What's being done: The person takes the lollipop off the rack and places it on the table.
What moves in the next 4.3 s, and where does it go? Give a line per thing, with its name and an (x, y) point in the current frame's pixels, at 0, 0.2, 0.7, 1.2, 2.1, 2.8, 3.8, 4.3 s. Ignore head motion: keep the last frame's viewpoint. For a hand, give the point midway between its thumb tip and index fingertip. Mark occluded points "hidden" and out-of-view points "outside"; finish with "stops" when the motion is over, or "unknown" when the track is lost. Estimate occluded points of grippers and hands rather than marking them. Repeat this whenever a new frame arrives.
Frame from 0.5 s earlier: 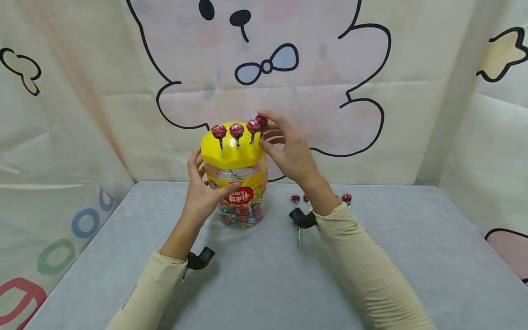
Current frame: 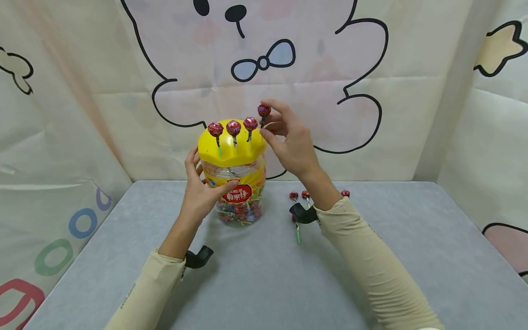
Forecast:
red lollipop with yellow stick: (263, 115) (270, 117) (296, 152) (311, 181) (313, 206) (313, 222) (312, 223) (316, 230)
right hand: (264, 116) (270, 117) (295, 155) (312, 183) (314, 208) (313, 224) (313, 211) (274, 166)

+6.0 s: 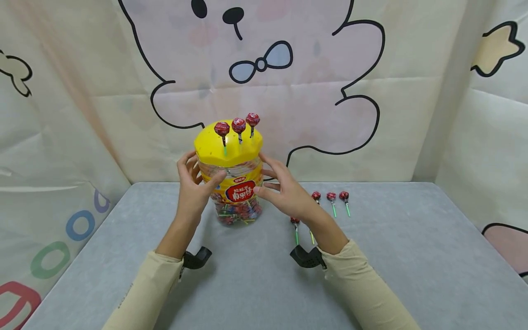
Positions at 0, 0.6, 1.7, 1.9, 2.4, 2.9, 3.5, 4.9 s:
red lollipop with yellow stick: (252, 125) (253, 122) (254, 120) (254, 120) (254, 120) (259, 108) (271, 121) (319, 180)
right hand: (259, 170) (259, 169) (257, 122) (255, 123) (254, 122) (258, 108) (270, 122) (319, 182)

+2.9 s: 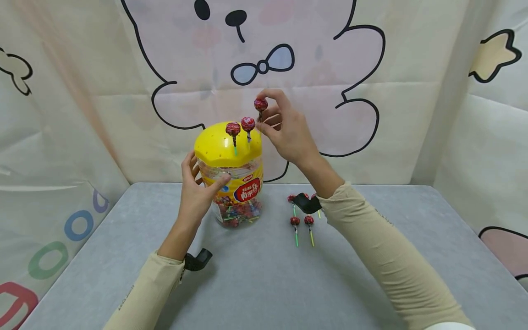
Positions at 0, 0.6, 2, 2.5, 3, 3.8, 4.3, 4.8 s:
red lollipop with yellow stick: (261, 110) (273, 123) (320, 182) (317, 194) (320, 205) (323, 210) (324, 219) (323, 225)
right hand: (261, 110) (272, 124) (319, 183) (320, 197) (322, 208) (324, 211) (324, 221) (324, 226)

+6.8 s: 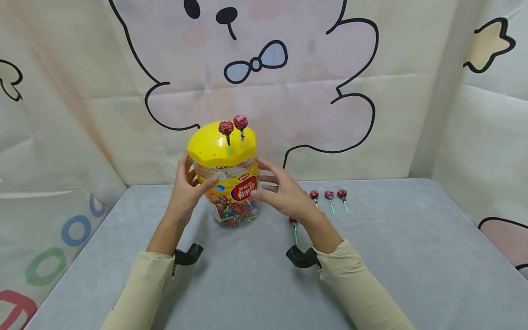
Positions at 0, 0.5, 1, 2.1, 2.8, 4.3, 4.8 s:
red lollipop with yellow stick: (241, 127) (243, 126) (244, 126) (246, 124) (245, 123) (255, 115) (269, 131)
right hand: (256, 175) (255, 175) (256, 173) (264, 151) (247, 125) (256, 115) (270, 132)

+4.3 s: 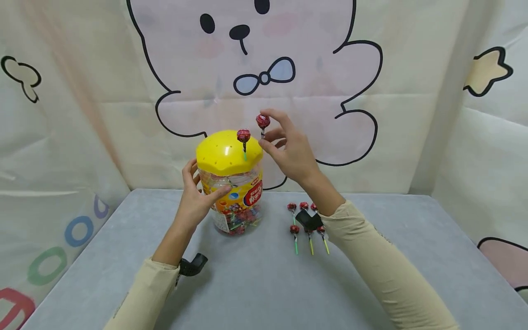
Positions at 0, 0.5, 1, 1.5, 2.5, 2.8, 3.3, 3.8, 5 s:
red lollipop with yellow stick: (263, 126) (276, 141) (286, 155) (307, 172) (341, 184) (342, 189) (340, 213) (337, 228) (336, 232)
right hand: (264, 126) (277, 143) (288, 156) (308, 174) (342, 184) (343, 190) (342, 215) (338, 228) (337, 230)

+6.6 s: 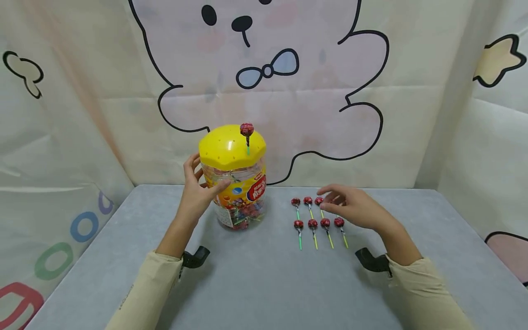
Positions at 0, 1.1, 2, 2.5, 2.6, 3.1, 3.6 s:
red lollipop with green stick: (247, 135) (249, 132) (252, 129) (254, 126) (256, 126) stops
right hand: (322, 201) (263, 176) (261, 175) (262, 173) (262, 173) (263, 167) (260, 126)

